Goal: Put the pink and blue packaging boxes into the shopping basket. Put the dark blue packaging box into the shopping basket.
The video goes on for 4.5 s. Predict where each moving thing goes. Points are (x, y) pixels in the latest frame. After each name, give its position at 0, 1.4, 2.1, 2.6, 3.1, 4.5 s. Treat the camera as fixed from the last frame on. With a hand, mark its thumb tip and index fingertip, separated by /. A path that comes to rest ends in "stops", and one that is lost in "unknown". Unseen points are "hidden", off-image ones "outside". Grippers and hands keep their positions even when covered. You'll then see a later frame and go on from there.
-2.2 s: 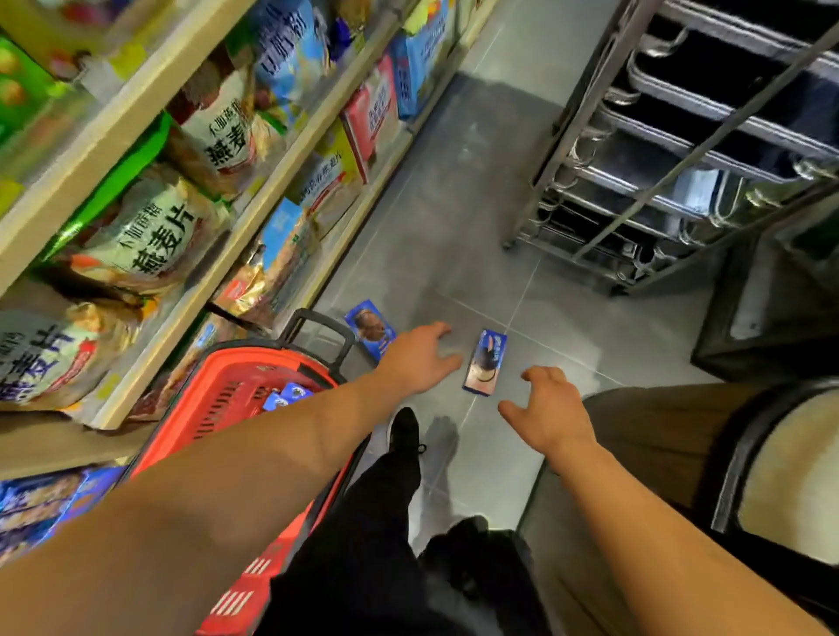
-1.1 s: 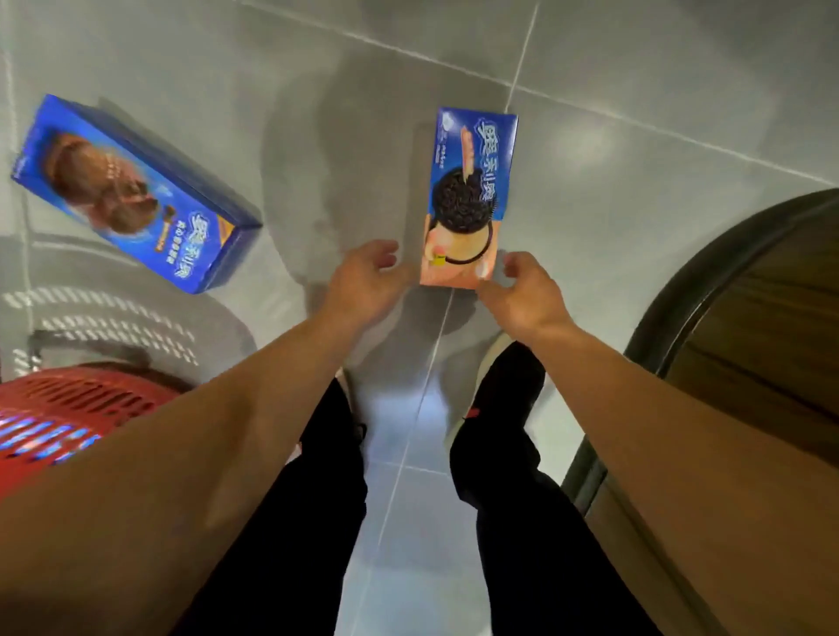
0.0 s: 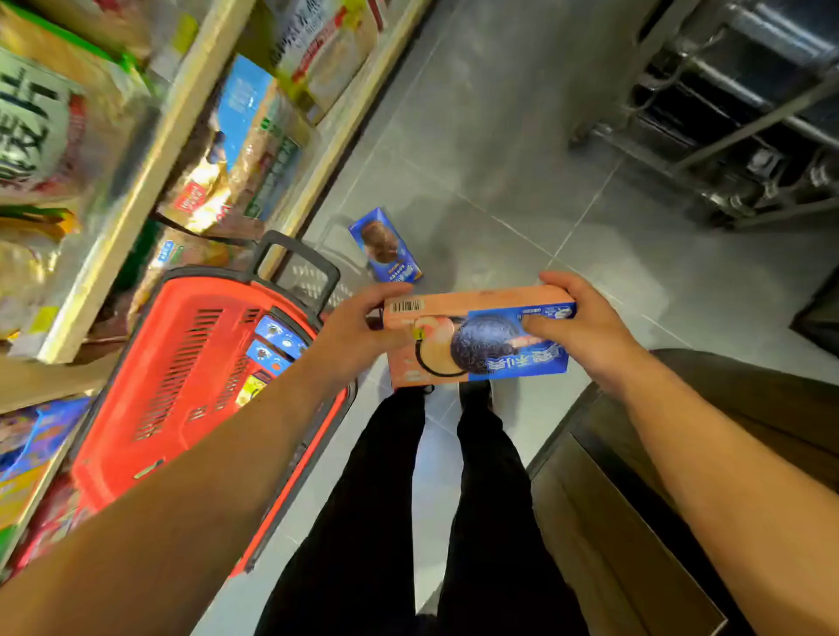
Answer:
pink and blue Oreo box: (477, 336) outside (185, 501) (231, 404) (227, 382) (223, 391)
left hand: (404, 344)/(412, 298) outside (126, 570)/(117, 563) (209, 447)/(190, 438) (207, 421)/(193, 415) (308, 389)/(282, 365)
right hand: (525, 322)/(535, 278) outside (168, 506)/(148, 472) (236, 402)/(223, 383) (240, 377)/(230, 363) (417, 299)/(400, 231)

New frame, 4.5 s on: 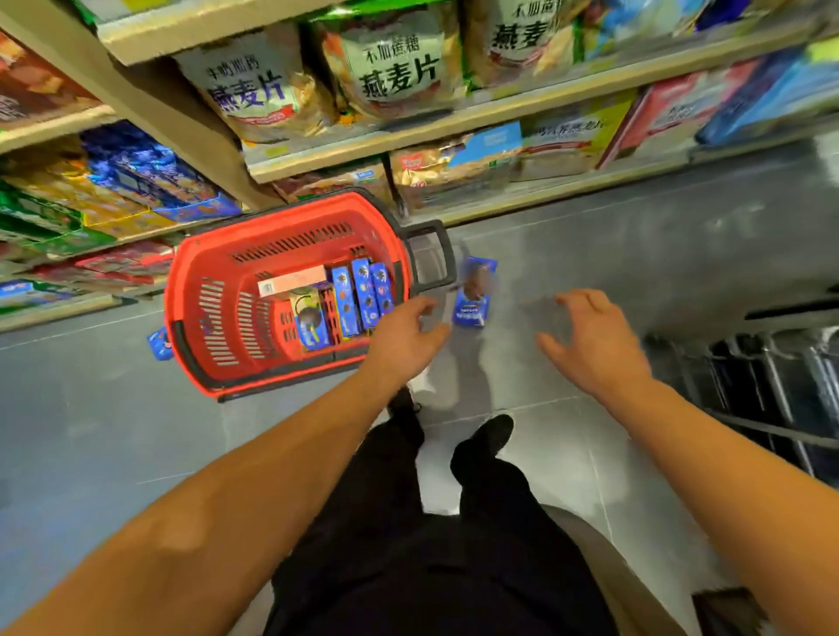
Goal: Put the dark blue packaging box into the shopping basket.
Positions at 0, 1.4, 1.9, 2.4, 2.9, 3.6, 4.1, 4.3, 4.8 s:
dark blue chocolate cake box: (475, 292) (475, 292) (476, 291) (511, 302) (534, 279) (563, 381) (341, 489) (281, 499) (173, 421)
left hand: (448, 330)/(438, 307) (486, 305)/(471, 302) (470, 306)/(455, 318) (490, 327)/(464, 323) (492, 325)/(458, 307) (489, 466)/(462, 445) (334, 583)/(136, 593) (274, 599)/(96, 599) (151, 505)/(70, 466)
right hand: (541, 338)/(559, 301) (511, 282)/(508, 267) (490, 284)/(488, 268) (540, 292)/(543, 279) (573, 262)/(578, 231) (636, 317)/(598, 259) (378, 373)/(385, 363) (312, 390)/(332, 391) (250, 403)/(185, 334)

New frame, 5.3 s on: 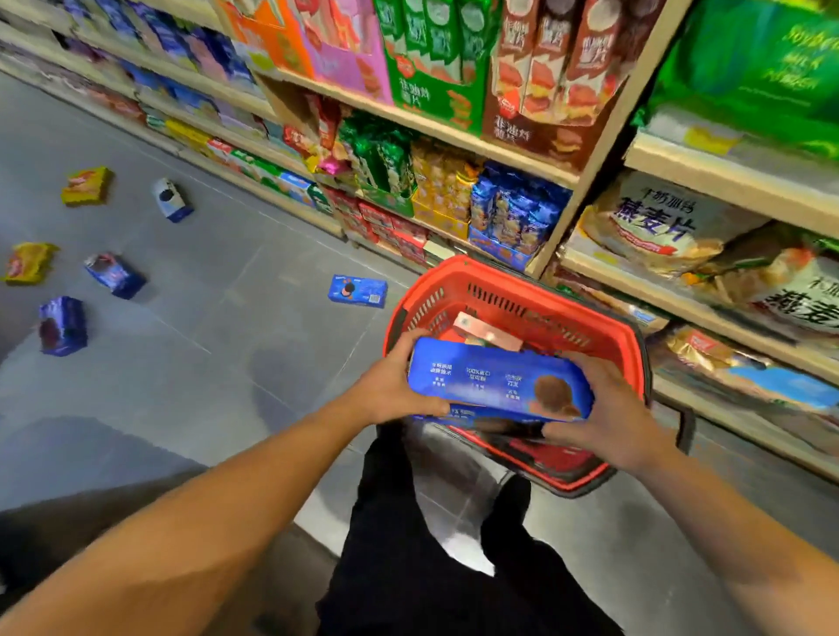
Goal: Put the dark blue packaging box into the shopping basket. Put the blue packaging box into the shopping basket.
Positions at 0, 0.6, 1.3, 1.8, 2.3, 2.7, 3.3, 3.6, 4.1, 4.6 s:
dark blue chocolate cake box: (498, 384) (458, 338) (477, 350) (480, 353) (460, 348) stops
left hand: (446, 411)/(431, 338) (419, 342)/(427, 294) (457, 348)/(460, 327) (460, 349)/(462, 323) (407, 359)/(418, 335) (323, 344)/(322, 300) (170, 247)/(161, 186) (121, 199)/(118, 142) (179, 174)/(183, 134) (225, 221)/(231, 197)
right hand: (542, 435)/(561, 356) (471, 377)/(502, 343) (481, 367)/(510, 354) (488, 379)/(510, 357) (442, 390)/(475, 369) (360, 379)/(395, 339) (211, 277)/(240, 211) (171, 235)/(203, 179) (219, 212)/(254, 171) (259, 242)/(284, 216)

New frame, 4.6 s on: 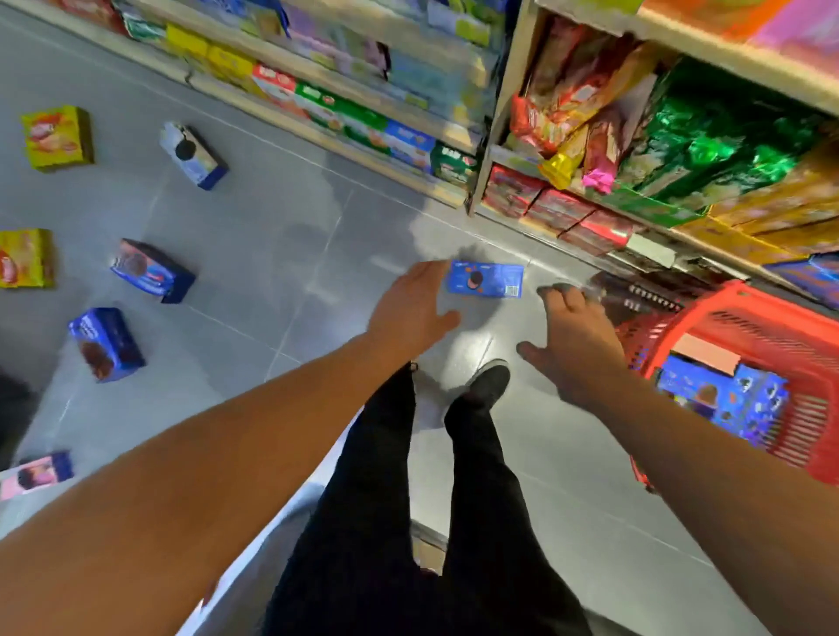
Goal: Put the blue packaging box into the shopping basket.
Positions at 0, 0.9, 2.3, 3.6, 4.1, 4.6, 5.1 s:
blue Oreo box: (485, 279) (489, 282) (463, 402) outside outside (734, 444) (676, 407)
left hand: (454, 312)/(442, 260) (462, 305)/(460, 268) (400, 430)/(410, 326) outside (825, 537)/(827, 466) (711, 445)/(701, 404) (657, 404)/(652, 373)
right hand: (519, 346)/(543, 292) (494, 308)/(507, 273) (504, 471)/(537, 352) outside outside (749, 472)/(766, 453) (688, 426)/(705, 408)

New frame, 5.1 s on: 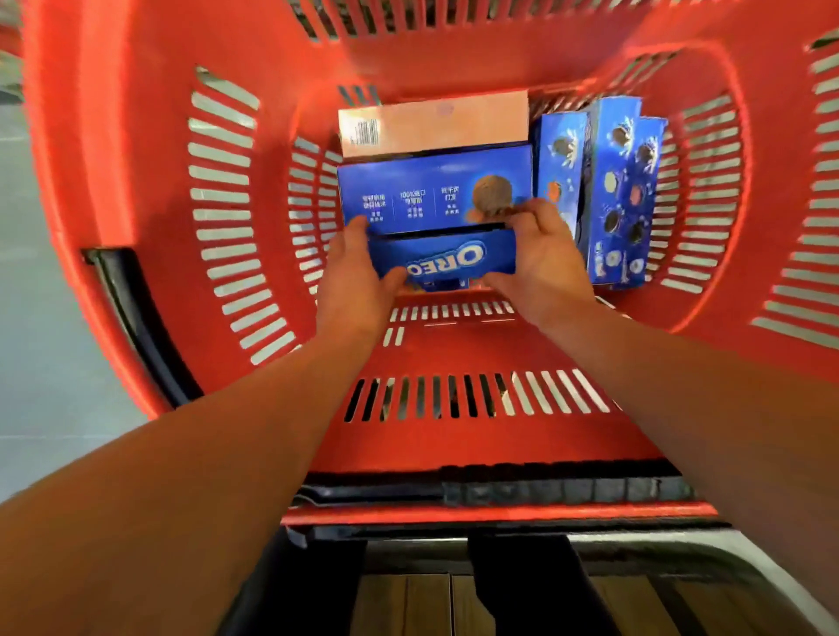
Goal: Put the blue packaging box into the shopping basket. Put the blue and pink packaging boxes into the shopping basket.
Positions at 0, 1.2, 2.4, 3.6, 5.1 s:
blue Oreo box: (442, 257) (410, 299) stops

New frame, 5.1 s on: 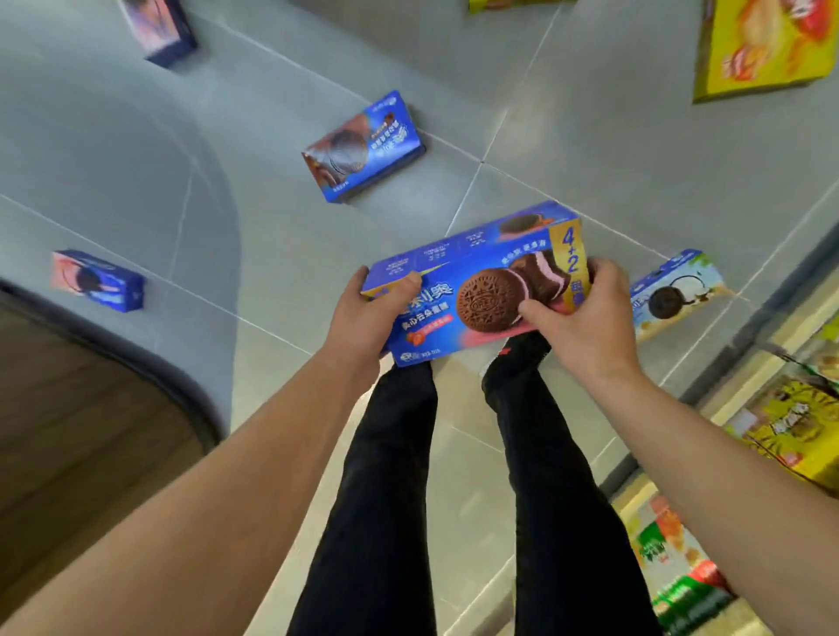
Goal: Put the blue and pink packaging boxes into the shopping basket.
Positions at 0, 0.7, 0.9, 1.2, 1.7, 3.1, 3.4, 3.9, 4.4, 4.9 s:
blue and pink strawberry cake box: (477, 283) (506, 591) outside outside outside outside outside outside outside outside
left hand: (419, 282)/(391, 276) outside/(380, 351) outside outside outside outside outside outside outside outside
right hand: (519, 304)/(565, 269) outside outside outside outside outside outside outside outside outside

